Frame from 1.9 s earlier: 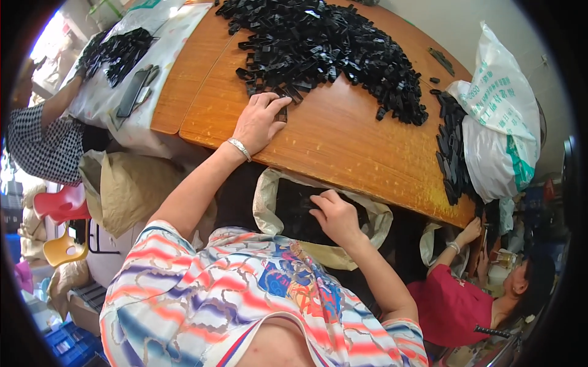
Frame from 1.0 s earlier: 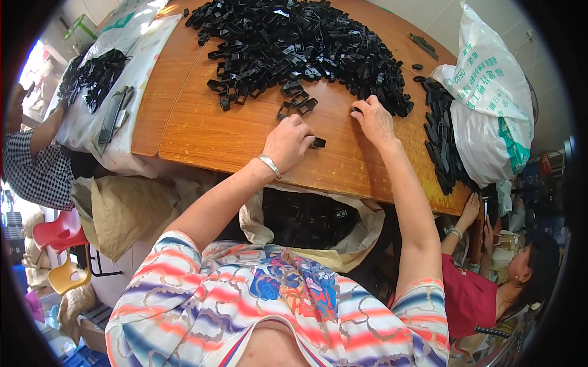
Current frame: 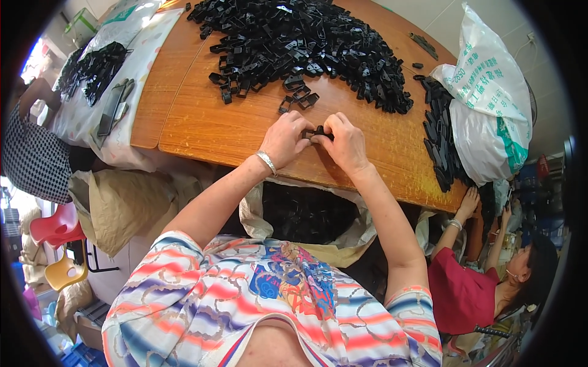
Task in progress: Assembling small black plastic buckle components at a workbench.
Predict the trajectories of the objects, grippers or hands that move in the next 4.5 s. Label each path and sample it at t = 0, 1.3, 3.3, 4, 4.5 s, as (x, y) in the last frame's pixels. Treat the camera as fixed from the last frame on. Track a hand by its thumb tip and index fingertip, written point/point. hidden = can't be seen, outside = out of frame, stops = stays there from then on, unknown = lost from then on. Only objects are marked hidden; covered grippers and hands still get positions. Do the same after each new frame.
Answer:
black plastic buckle frame: (312, 134) (305, 183) hidden hidden hidden
black plastic buckle insert: (322, 131) (308, 184) hidden hidden hidden
black plastic buckle frame: (285, 106) (284, 106) (319, 137) hidden hidden
black plastic buckle frame: (309, 100) (309, 100) (309, 100) (317, 103) (320, 121)
black plastic buckle frame: (301, 93) (301, 93) (301, 93) (312, 91) (322, 109)
left hand: (308, 141)/(308, 129) (294, 115)/(286, 99) (315, 140)/(315, 130) (309, 110)/(309, 99) (309, 123)/(316, 111)
right hand: (317, 137)/(328, 131) (311, 191)/(309, 177) (330, 144)/(328, 132) (349, 135)/(352, 126) (351, 108)/(355, 101)

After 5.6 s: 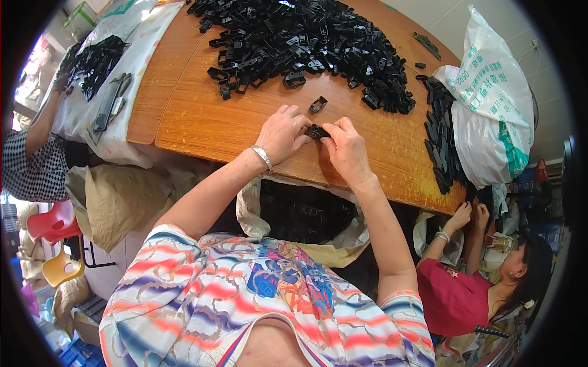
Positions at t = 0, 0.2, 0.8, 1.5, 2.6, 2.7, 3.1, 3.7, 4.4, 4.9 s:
black plastic buckle frame: (313, 132) (312, 133) (308, 182) hidden hidden hidden hidden hidden hidden hidden
black plastic buckle insert: (322, 133) (320, 133) (313, 183) hidden hidden hidden hidden hidden hidden hidden
black plastic buckle frame: (318, 105) (318, 105) (318, 105) (317, 131) (311, 128) (313, 145) hidden hidden hidden hidden
black plastic buckle insert: hidden hidden hidden (350, 113) (316, 129) (318, 147) hidden hidden hidden hidden
black plastic buckle frame: (294, 80) (294, 80) (294, 80) (294, 80) (294, 80) (294, 80) (300, 81) (316, 121) (312, 126) hidden
black plastic buckle insert: hidden hidden hidden (367, 101) (367, 101) (367, 101) (367, 101) (344, 110) (318, 128) hidden
black plastic buckle frame: hidden hidden hidden hidden hidden hidden hidden (299, 81) (299, 81) (309, 92)
left hand: (306, 138)/(307, 125) (305, 137)/(307, 126) (300, 130)/(309, 124) (311, 135)/(318, 122) (309, 134)/(309, 119) (306, 132)/(309, 117) (296, 89)/(297, 86) (307, 124)/(312, 106) (310, 128)/(309, 118) (305, 90)/(305, 87)
right hand: (325, 139)/(324, 128) (325, 138)/(323, 128) (315, 186)/(316, 172) (352, 117)/(354, 107) (319, 137)/(317, 123) (320, 155)/(319, 139) (333, 169)/(334, 161) (346, 116)/(347, 108) (323, 136)/(321, 124) (357, 143)/(359, 137)

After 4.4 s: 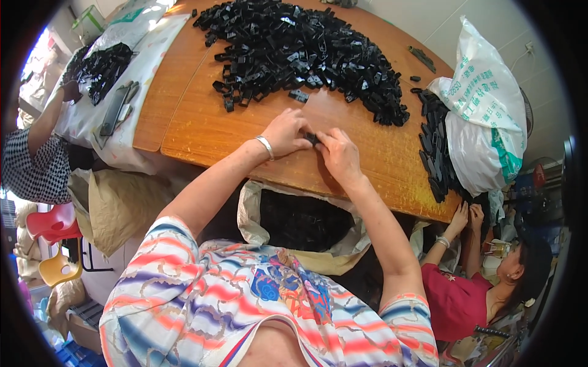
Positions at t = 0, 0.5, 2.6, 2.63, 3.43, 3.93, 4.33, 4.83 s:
black plastic buckle frame: (299, 95) (306, 105) (305, 207) (301, 215) hidden hidden hidden hidden
black plastic buckle frame: hidden hidden hidden hidden (308, 108) (314, 122) (320, 125) (320, 138)
black plastic buckle insert: hidden hidden hidden hidden (358, 105) (346, 136) (339, 151) (337, 143)
left hand: (308, 140)/(307, 131) (303, 103)/(303, 101) (300, 124)/(306, 108) (296, 111)/(303, 93) (308, 112)/(310, 100) (312, 128)/(309, 118) (316, 143)/(318, 138) (312, 140)/(316, 130)
right hand: (320, 147)/(319, 136) (353, 154)/(355, 148) (314, 206)/(316, 193) (310, 215)/(311, 203) (354, 108)/(362, 105) (344, 145)/(354, 137) (340, 159)/(348, 151) (333, 148)/(338, 139)

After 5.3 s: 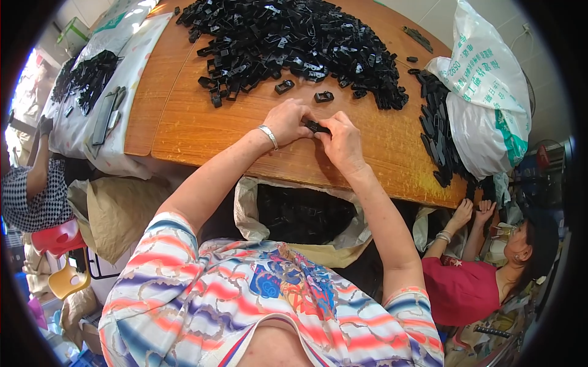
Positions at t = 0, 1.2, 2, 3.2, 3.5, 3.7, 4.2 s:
black plastic buckle frame: (285, 86) (284, 83) (312, 131) hidden hidden hidden hidden
black plastic buckle insert: (359, 94) (359, 94) (351, 121) hidden hidden hidden hidden
black plastic buckle frame: (323, 96) (323, 96) (323, 96) (322, 95) (330, 113) (327, 127) (320, 132)
black plastic buckle insert: hidden hidden hidden hidden (381, 106) (372, 103) (346, 130)
left hand: (311, 133)/(308, 122) (285, 88)/(280, 78) (306, 135)/(312, 123) (325, 101)/(316, 94) (323, 112)/(323, 107) (320, 127)/(322, 119) (315, 139)/(314, 125)
right hand: (320, 132)/(319, 123) (315, 198)/(315, 183) (352, 124)/(355, 116) (321, 185)/(323, 175) (376, 110)/(382, 104) (367, 105)/(376, 100) (352, 126)/(357, 115)

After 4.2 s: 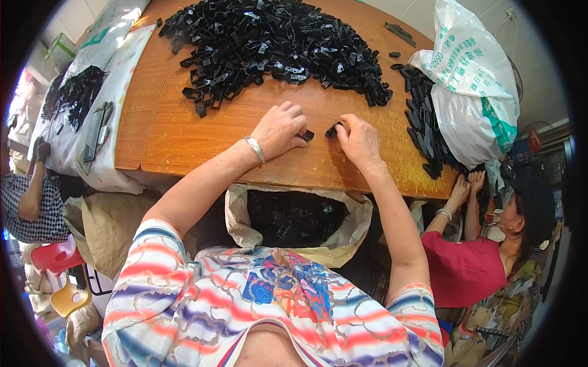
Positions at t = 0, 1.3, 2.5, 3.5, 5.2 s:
black plastic buckle frame: (306, 135) (289, 195) hidden hidden hidden
black plastic buckle insert: (333, 131) (294, 197) hidden hidden hidden
black plastic buckle frame: hidden hidden (291, 131) (299, 143) hidden
black plastic buckle insert: hidden hidden (338, 133) (304, 145) hidden
black plastic buckle frame: hidden hidden (313, 121) (313, 121) (301, 139)
left hand: (302, 142)/(300, 128) (287, 94)/(295, 80) (293, 134)/(296, 115) (293, 142)/(295, 132) (290, 143)/(290, 131)
right hand: (339, 127)/(342, 115) (295, 203)/(295, 187) (340, 132)/(343, 128) (304, 153)/(306, 135) (316, 141)/(316, 122)

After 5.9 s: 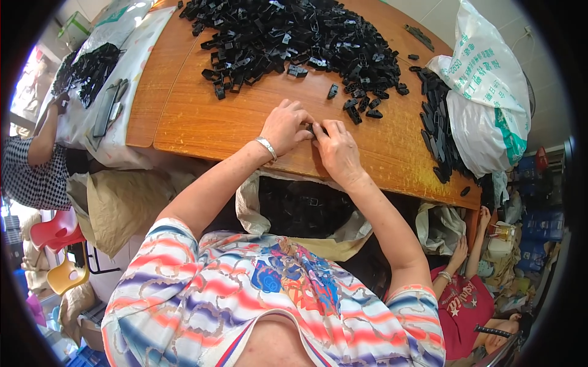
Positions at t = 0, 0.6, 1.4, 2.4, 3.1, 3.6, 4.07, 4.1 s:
black plastic buckle frame: (297, 71) (302, 77) (314, 121) (299, 191) hidden hidden hidden hidden
black plastic buckle insert: (354, 115) (351, 108) (339, 134) (304, 191) hidden hidden hidden hidden
black plastic buckle frame: hidden hidden hidden hidden (313, 120) (315, 113) (311, 134) (312, 136)
black plastic buckle insert: hidden hidden (351, 105) (351, 105) (347, 105) (342, 143) (346, 146) (347, 145)
left hand: (308, 134)/(309, 124) (297, 80)/(298, 71) (305, 126)/(306, 114) (240, 96)/(237, 75) (308, 122)/(308, 103) (317, 121)/(311, 107) (304, 139)/(306, 126) (303, 139)/(306, 126)
right hand: (319, 141)/(315, 126) (352, 114)/(356, 111) (339, 138)/(336, 128) (304, 199)/(306, 186) (351, 107)/(350, 97) (346, 136)/(352, 137) (350, 149)/(352, 137) (349, 150)/(351, 138)

